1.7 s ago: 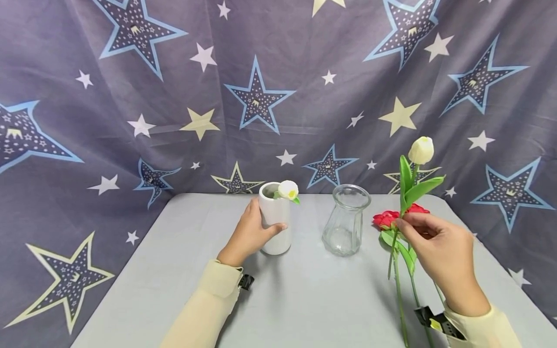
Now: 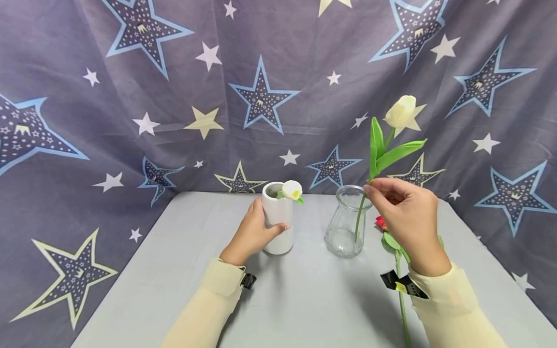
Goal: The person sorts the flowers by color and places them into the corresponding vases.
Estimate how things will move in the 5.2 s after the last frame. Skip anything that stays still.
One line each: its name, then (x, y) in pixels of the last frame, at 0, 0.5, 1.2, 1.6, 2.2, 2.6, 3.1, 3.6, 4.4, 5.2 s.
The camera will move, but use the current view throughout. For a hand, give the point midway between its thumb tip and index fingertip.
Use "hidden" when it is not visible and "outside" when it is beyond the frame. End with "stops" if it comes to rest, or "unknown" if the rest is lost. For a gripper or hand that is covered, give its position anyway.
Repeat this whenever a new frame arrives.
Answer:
white tulip with green leaves: (376, 164) (362, 157) (346, 141) (335, 130) (326, 126) (328, 138) (326, 147) (319, 159) (307, 172) (306, 183)
right hand: (359, 187) (345, 179) (328, 164) (316, 154) (307, 148) (306, 153) (301, 160) (295, 172) (289, 186) (286, 190)

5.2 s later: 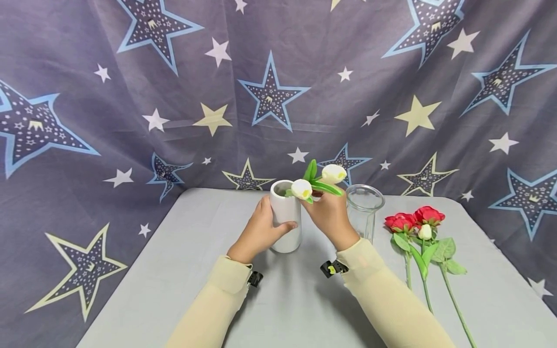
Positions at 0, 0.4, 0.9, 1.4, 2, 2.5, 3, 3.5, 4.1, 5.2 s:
white tulip with green leaves: (317, 183) (320, 182) (321, 181) (324, 181) (337, 165) stops
right hand: (294, 188) (296, 193) (294, 191) (297, 199) (317, 219) (372, 235) (413, 229) (425, 231) (434, 240) (422, 273)

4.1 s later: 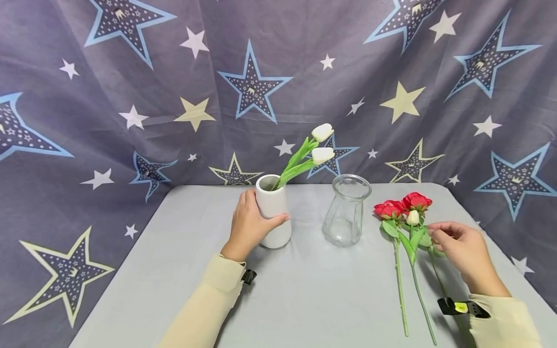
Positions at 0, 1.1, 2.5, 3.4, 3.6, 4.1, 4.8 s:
right hand: (419, 227) (408, 260) (405, 275) (407, 269) (406, 268) (405, 266) (415, 267)

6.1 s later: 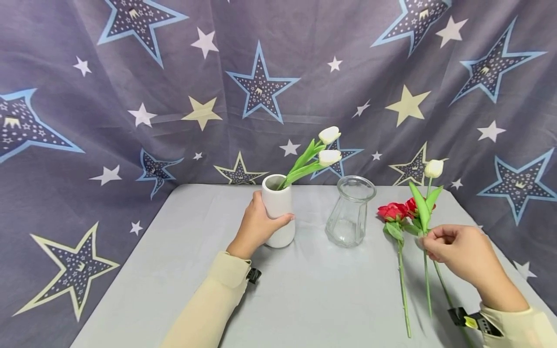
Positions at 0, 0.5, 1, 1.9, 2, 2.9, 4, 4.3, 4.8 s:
white tulip with green leaves: (425, 228) (423, 221) (417, 214) (403, 201) (402, 200) (385, 186) (365, 176) (354, 173) (346, 165)
right hand: (414, 240) (410, 235) (403, 232) (389, 225) (388, 224) (371, 212) (351, 203) (341, 200) (332, 192)

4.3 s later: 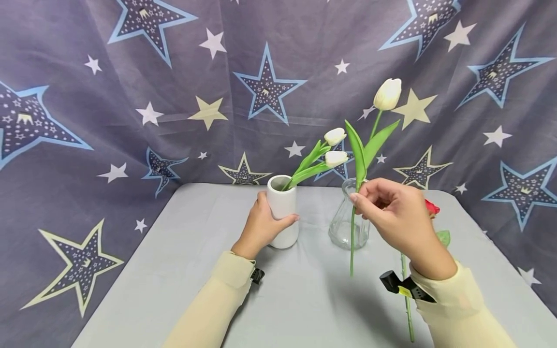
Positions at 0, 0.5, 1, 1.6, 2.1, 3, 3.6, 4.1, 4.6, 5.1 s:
white tulip with green leaves: (361, 175) (353, 168) (349, 162) (351, 154) (351, 146) (353, 139) (346, 144) (330, 153) (319, 162) (314, 168)
right hand: (347, 202) (338, 194) (332, 188) (325, 182) (320, 176) (313, 165) (306, 168) (297, 175) (291, 180) (286, 186)

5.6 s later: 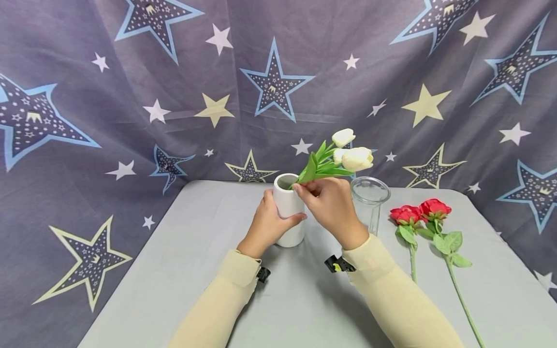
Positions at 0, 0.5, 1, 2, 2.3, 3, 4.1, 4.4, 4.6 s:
white tulip with green leaves: (320, 170) (315, 171) (311, 176) (305, 177) stops
left hand: (284, 203) (284, 203) (284, 203) (284, 203) (285, 203) (283, 214) (286, 246) (298, 241) (305, 240)
right hand: (291, 191) (286, 193) (287, 191) (289, 192) (290, 191) (301, 201) (355, 224) (372, 231) (380, 237)

